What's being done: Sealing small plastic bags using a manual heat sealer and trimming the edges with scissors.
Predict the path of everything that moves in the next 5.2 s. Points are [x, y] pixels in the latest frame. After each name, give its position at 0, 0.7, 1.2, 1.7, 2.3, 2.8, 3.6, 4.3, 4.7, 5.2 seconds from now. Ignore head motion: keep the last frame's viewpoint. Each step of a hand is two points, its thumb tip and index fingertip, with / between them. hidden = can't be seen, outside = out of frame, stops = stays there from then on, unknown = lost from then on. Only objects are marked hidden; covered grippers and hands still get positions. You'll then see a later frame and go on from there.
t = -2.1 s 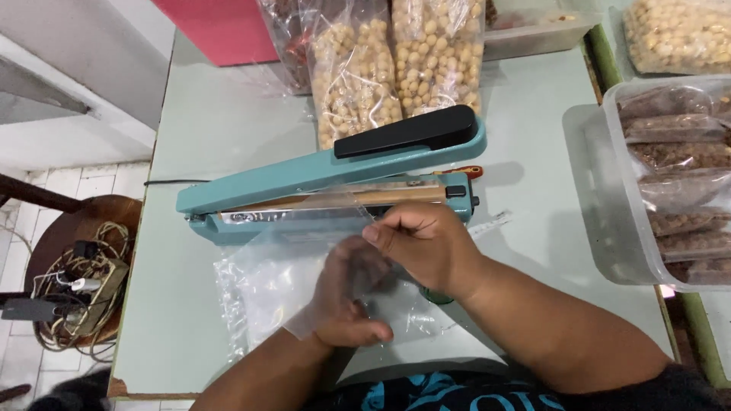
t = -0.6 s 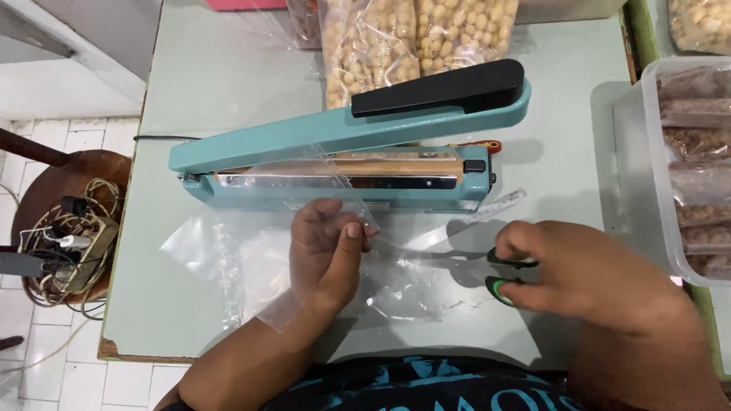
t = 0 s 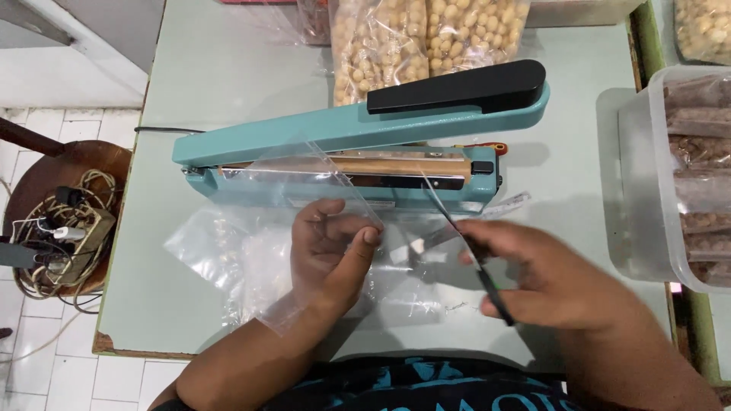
green and black scissors: [468, 249] [411, 270] [411, 267] [408, 262] [413, 266] [419, 272] [409, 268] [406, 263] [411, 266] [432, 257]
small clear plastic bag: [283, 228] [290, 226] [295, 229] [294, 229] [308, 232] [316, 242] [315, 227] [307, 227] [315, 235] [336, 230]
left hand: [371, 235]/[341, 208] [379, 238]/[349, 211] [383, 244]/[356, 212] [387, 245]/[355, 213] [400, 253]/[371, 216] [397, 261]/[375, 225] [380, 241]/[382, 234] [384, 241]/[378, 237] [393, 249]/[386, 246] [328, 210]/[380, 194]
right hand: [481, 306]/[447, 225] [418, 337]/[402, 269] [416, 333]/[404, 267] [401, 324]/[400, 264] [406, 330]/[405, 264] [420, 336]/[418, 287] [394, 327]/[399, 264] [394, 321]/[403, 265] [397, 330]/[403, 262] [431, 322]/[430, 274]

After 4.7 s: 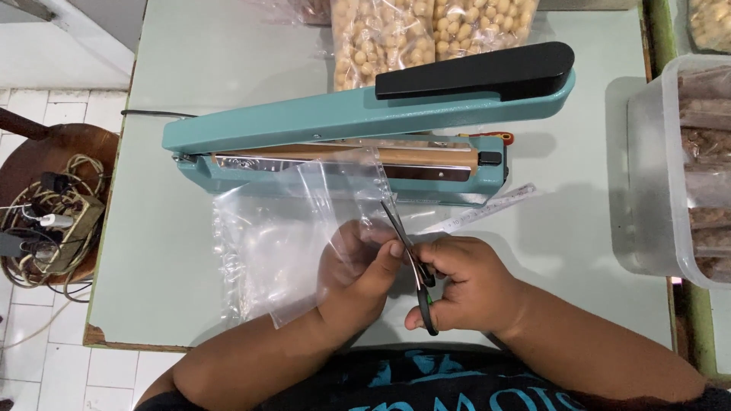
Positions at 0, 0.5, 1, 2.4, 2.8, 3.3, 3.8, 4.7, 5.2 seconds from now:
green and black scissors: [413, 260] [436, 251] [421, 257] [420, 257] [419, 258] [416, 254] [419, 254] [421, 251] [417, 255]
small clear plastic bag: [314, 228] [336, 222] [345, 205] [357, 224] [354, 222] [356, 227] [360, 233] [371, 222] [363, 229]
left hand: [395, 244]/[388, 240] [328, 202]/[382, 185] [382, 226]/[364, 196] [405, 245]/[398, 242] [388, 225]/[392, 237] [390, 226]/[396, 242] [405, 230]/[409, 244] [380, 230]/[373, 199] [390, 239]/[386, 233]
right hand: [399, 326]/[406, 257] [435, 319]/[433, 270] [424, 315]/[409, 250] [424, 322]/[414, 258] [422, 324]/[412, 259] [418, 319]/[411, 257] [418, 317]/[414, 255] [419, 306]/[418, 248] [412, 310]/[410, 253]

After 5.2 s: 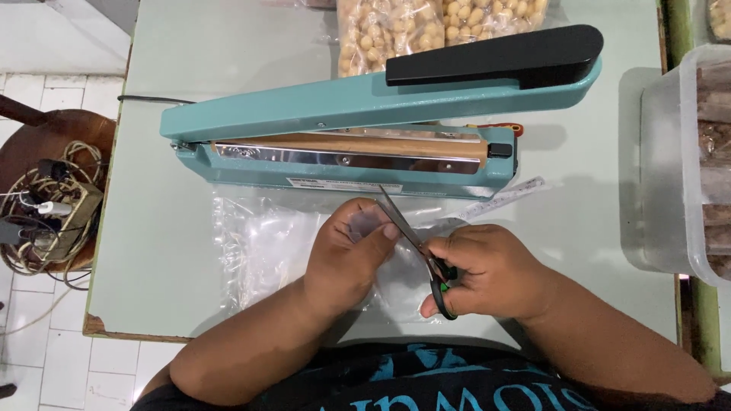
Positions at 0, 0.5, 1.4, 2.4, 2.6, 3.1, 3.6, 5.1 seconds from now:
green and black scissors: [425, 251] [425, 253] [466, 235] [556, 244] stops
small clear plastic bag: [368, 223] [368, 224] [369, 213] [432, 246] [432, 226] [458, 242] [479, 241] [424, 261]
pack of clear plastic bags: [272, 251] [272, 251] [272, 251] [272, 251] [272, 251] [272, 251] [272, 251] [298, 275]
left hand: [395, 232]/[391, 226] [400, 224]/[405, 227] [376, 206]/[374, 210] [436, 242]/[417, 214] [411, 225]/[406, 207] [422, 244]/[427, 234] [449, 269]/[440, 228] [410, 283]/[417, 235]
right hand: [417, 306]/[415, 248] [417, 312]/[418, 250] [491, 277]/[483, 240] [444, 285]/[440, 250] [454, 234]/[462, 232] [485, 263]/[479, 255] [529, 242]/[506, 231] [452, 232]/[431, 224]

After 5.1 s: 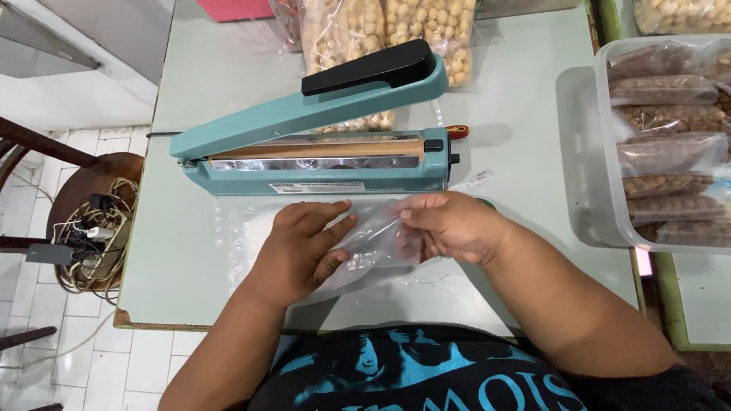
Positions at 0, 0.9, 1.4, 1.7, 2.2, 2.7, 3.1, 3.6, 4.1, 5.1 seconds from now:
pack of clear plastic bags: [260, 242] [333, 260] [334, 254] [339, 256] [345, 254] [351, 241] [359, 254] stops
small clear plastic bag: hidden hidden hidden hidden hidden [430, 211] [719, 63] [722, 63] outside [379, 205]
left hand: [353, 249]/[361, 213] [317, 247]/[306, 198] [298, 222]/[288, 198] [304, 231]/[299, 202] [348, 318]/[321, 224] [354, 283]/[318, 212] [338, 283]/[324, 214] [385, 246]/[378, 204] [374, 241]/[377, 208] [344, 203]/[354, 207]
right hand: [402, 215]/[387, 211] [385, 241]/[384, 241] [386, 230]/[389, 212] [378, 246]/[386, 245] [375, 251]/[371, 241] [453, 159]/[427, 186] [660, 104]/[649, 129] [634, 117]/[629, 110] [624, 106]/[636, 118] [407, 202]/[401, 170]

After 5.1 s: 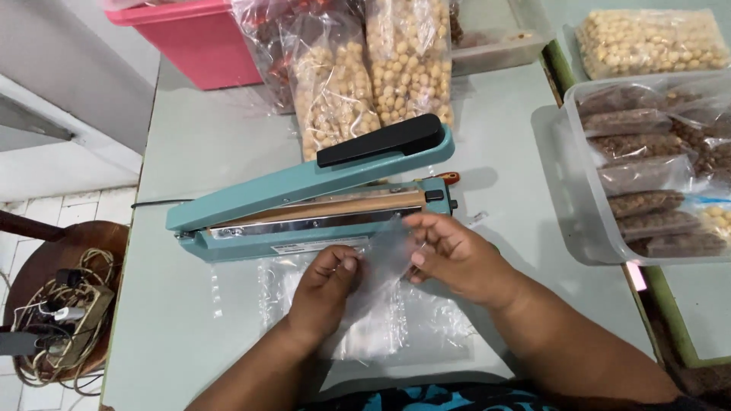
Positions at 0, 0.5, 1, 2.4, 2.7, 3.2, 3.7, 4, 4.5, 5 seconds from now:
teal heat sealer with black handle: [314, 192] [314, 192] [314, 192] [321, 191] [318, 202] [319, 207] stops
small clear plastic bag: [386, 260] [390, 257] [387, 250] [371, 225] stops
left hand: [350, 261]/[360, 264] [357, 264]/[363, 262] [359, 264]/[366, 256] [346, 268]/[351, 239] stops
right hand: [415, 256]/[404, 223] [416, 238]/[413, 253] [423, 221]/[417, 238] [410, 183]/[427, 153] [418, 186]/[422, 164] [399, 207]/[430, 189] [400, 210]/[419, 184] [398, 207]/[421, 185] [398, 207]/[432, 188] [399, 209]/[428, 189]

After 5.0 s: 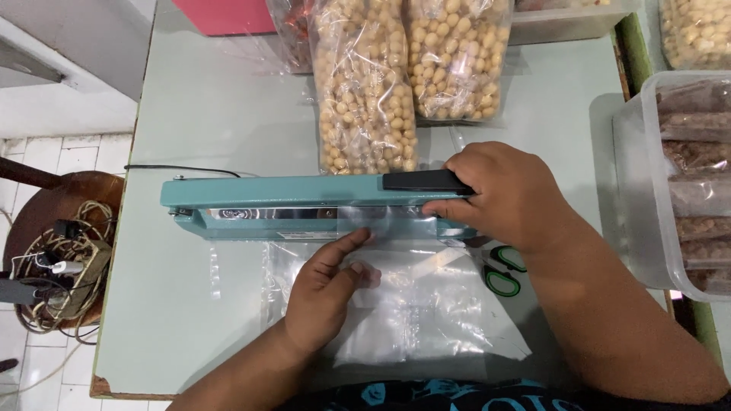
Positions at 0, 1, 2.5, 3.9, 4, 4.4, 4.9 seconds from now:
teal heat sealer with black handle: [333, 199] [333, 200] [338, 182] stops
small clear plastic bag: [386, 226] [386, 228] [389, 231] [388, 273] [386, 276] [392, 273] [393, 267]
left hand: [357, 267]/[364, 232] [361, 270]/[371, 243] [354, 269]/[364, 243] [373, 293]/[372, 276] [375, 282]/[379, 277] [365, 277]/[363, 291] [346, 273]/[345, 289]
right hand: [426, 211]/[462, 190] [423, 207]/[461, 190] [432, 210]/[429, 206] [399, 293]/[398, 294] [392, 289]/[400, 296] [415, 272]/[418, 278] [440, 250]/[439, 257]

